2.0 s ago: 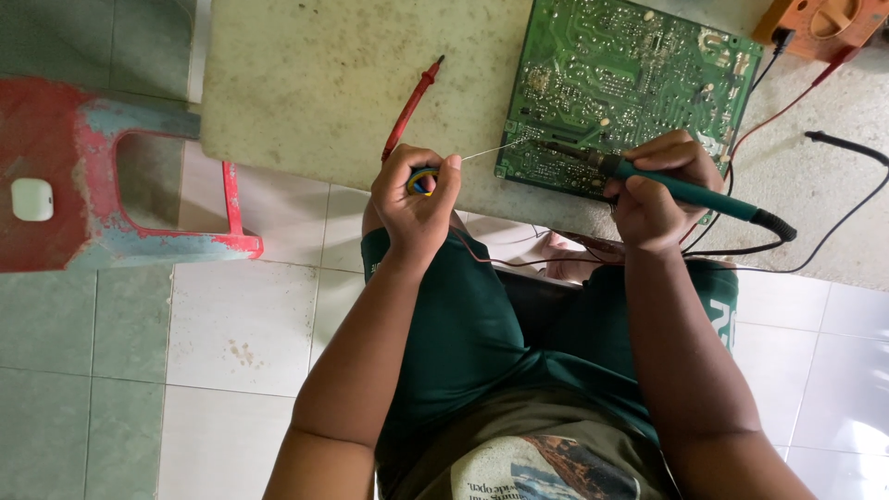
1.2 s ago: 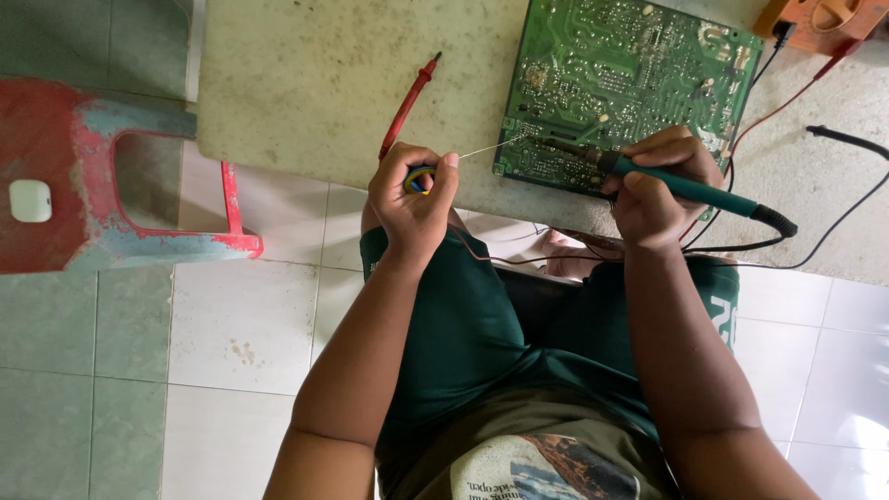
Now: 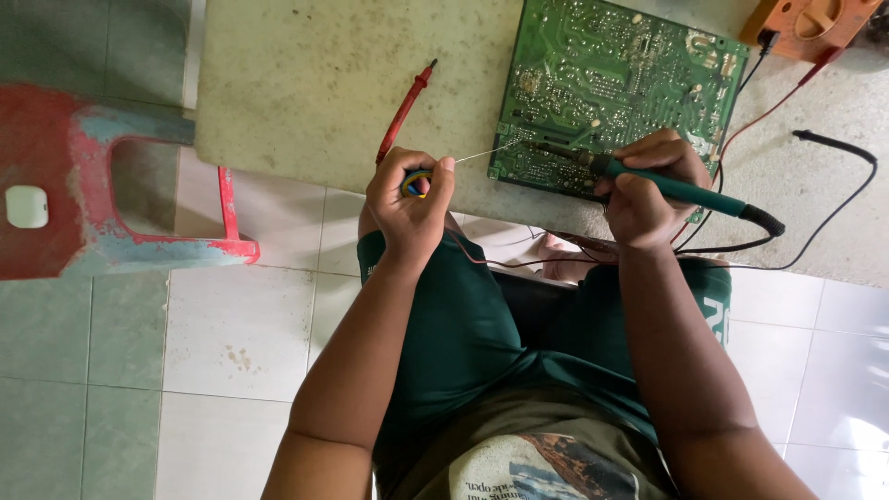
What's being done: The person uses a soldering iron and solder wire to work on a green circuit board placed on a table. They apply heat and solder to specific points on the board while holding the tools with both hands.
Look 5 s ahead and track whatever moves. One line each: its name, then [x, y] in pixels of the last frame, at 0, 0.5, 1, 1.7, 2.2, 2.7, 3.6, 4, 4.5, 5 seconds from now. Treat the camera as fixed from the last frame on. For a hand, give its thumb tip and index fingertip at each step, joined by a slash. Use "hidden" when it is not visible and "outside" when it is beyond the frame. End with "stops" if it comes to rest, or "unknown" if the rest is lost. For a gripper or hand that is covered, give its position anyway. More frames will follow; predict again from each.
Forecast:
blue and yellow solder wire spool: [417, 182] [416, 182] [417, 182] [413, 178] [420, 171] [400, 174] stops
left hand: [452, 159]/[438, 169] [453, 160]/[439, 169] [453, 158]/[441, 168] [442, 154]/[437, 166] [402, 154]/[408, 154] [427, 153]/[417, 156] [440, 153]/[414, 153] stops
right hand: [620, 174]/[632, 173] [622, 174]/[634, 173] [620, 174]/[632, 173] [620, 176]/[632, 175] [619, 175]/[631, 174] [621, 175]/[631, 174] [627, 181]/[640, 179] [640, 191]/[653, 184] [628, 192]/[639, 186] [626, 192]/[639, 185]

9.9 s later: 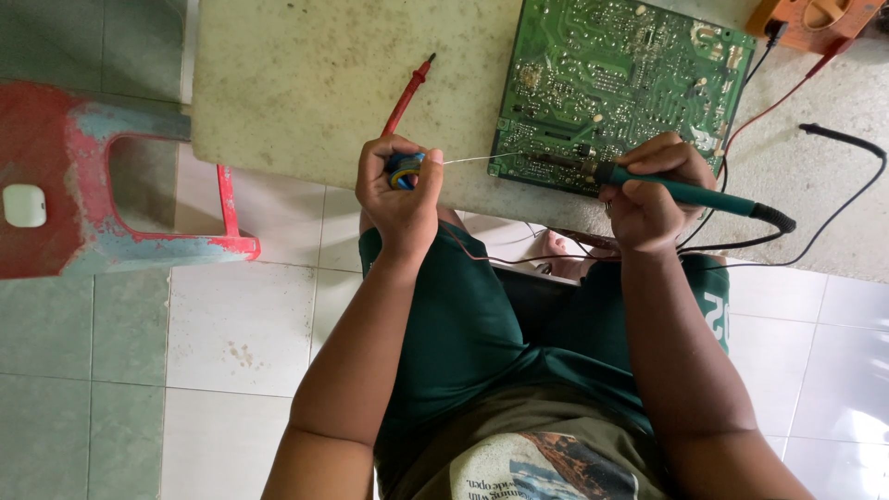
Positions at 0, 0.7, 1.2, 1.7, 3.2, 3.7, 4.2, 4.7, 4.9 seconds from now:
left hand: [441, 153]/[415, 152] [440, 152]/[412, 151] [433, 150]/[407, 151] [423, 148]/[400, 154] stops
right hand: [627, 189]/[638, 182] [628, 187]/[639, 182] [625, 188]/[639, 183] [635, 180]/[645, 173] [609, 181]/[620, 172] stops

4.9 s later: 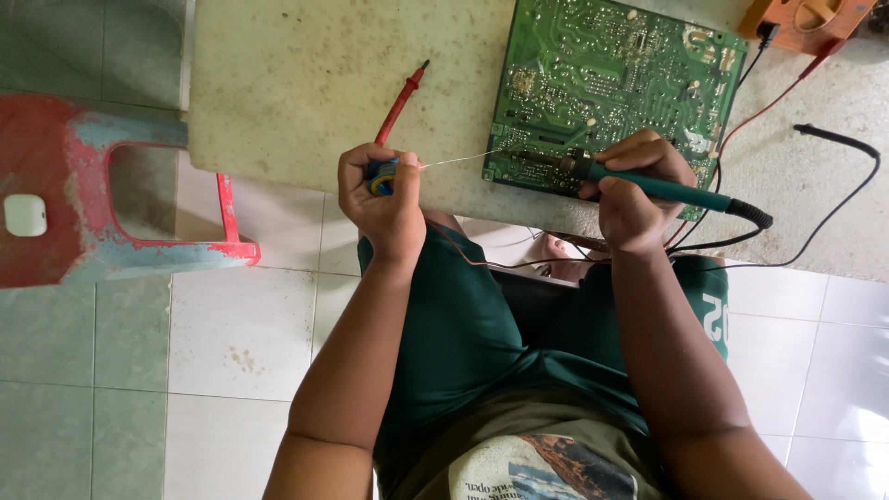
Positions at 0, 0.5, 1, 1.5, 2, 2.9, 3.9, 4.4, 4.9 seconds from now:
teal soldering iron: [642, 183] [641, 182] [640, 182] [714, 178] [722, 189] [664, 169] [653, 202] [644, 195] [643, 196]
blue and yellow solder wire spool: [382, 176] [380, 177] [381, 177] [405, 181] [480, 174] [447, 157] [440, 153] [432, 158] [441, 157]
left hand: [416, 154]/[394, 160] [414, 153]/[391, 160] [416, 155]/[393, 163] [434, 166]/[415, 168] [484, 184]/[478, 153] [447, 158]/[448, 140] [447, 158]/[452, 139] [461, 145]/[449, 145] [489, 148]/[442, 133]
right hand: [603, 180]/[614, 173] [606, 178]/[615, 173] [607, 176]/[616, 171] [694, 175]/[703, 171] [710, 194]/[717, 175] [659, 159]/[669, 167] [650, 195]/[655, 198] [621, 182]/[635, 183] [623, 182]/[634, 183]

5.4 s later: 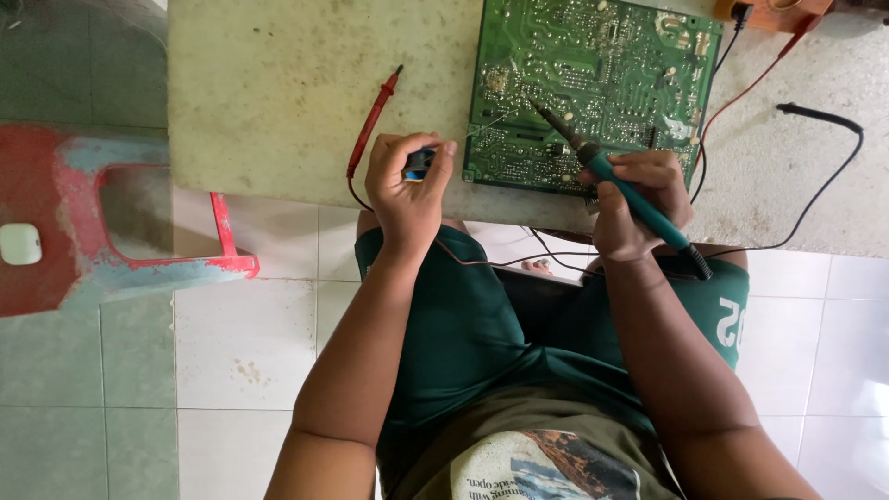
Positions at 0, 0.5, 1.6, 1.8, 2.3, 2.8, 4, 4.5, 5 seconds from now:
blue and yellow solder wire spool: [420, 164] [438, 172] [425, 169] stops
left hand: [453, 143]/[438, 140] [467, 152]/[458, 152] [450, 146]/[440, 150] stops

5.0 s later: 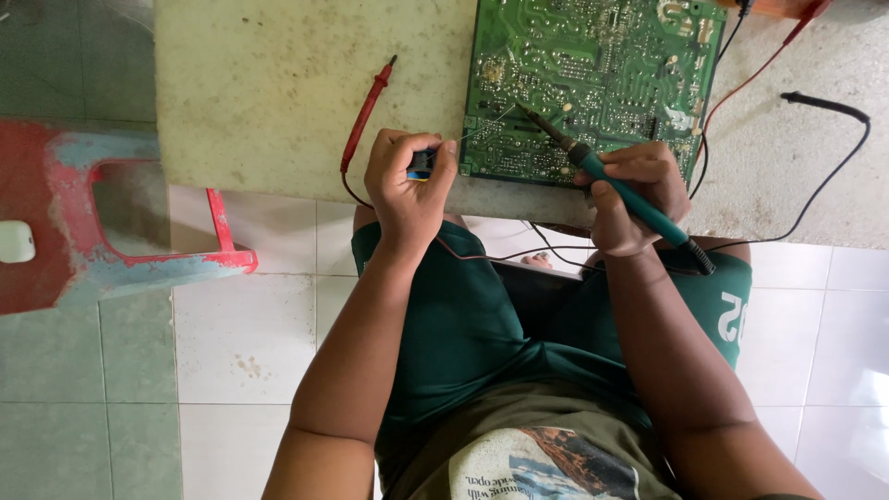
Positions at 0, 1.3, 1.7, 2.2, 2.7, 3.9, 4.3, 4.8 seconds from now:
teal soldering iron: [618, 187] [745, 140] [749, 134] [699, 144] [690, 148] [689, 154] stops
blue and yellow solder wire spool: [421, 164] [424, 132] [435, 127] [442, 134] [448, 136] [464, 137] [468, 143] [467, 144]
left hand: [448, 138]/[439, 146] [456, 111]/[452, 127] [464, 104]/[455, 119] [479, 112]/[466, 122] [482, 113]/[472, 122] [503, 119]/[491, 130] stops
right hand: [600, 179]/[606, 175] [735, 141]/[747, 133] [736, 141]/[749, 125] [695, 145]/[709, 139] [679, 144]/[695, 140] [676, 146]/[692, 145] [670, 148]/[686, 152] [668, 148]/[682, 151]

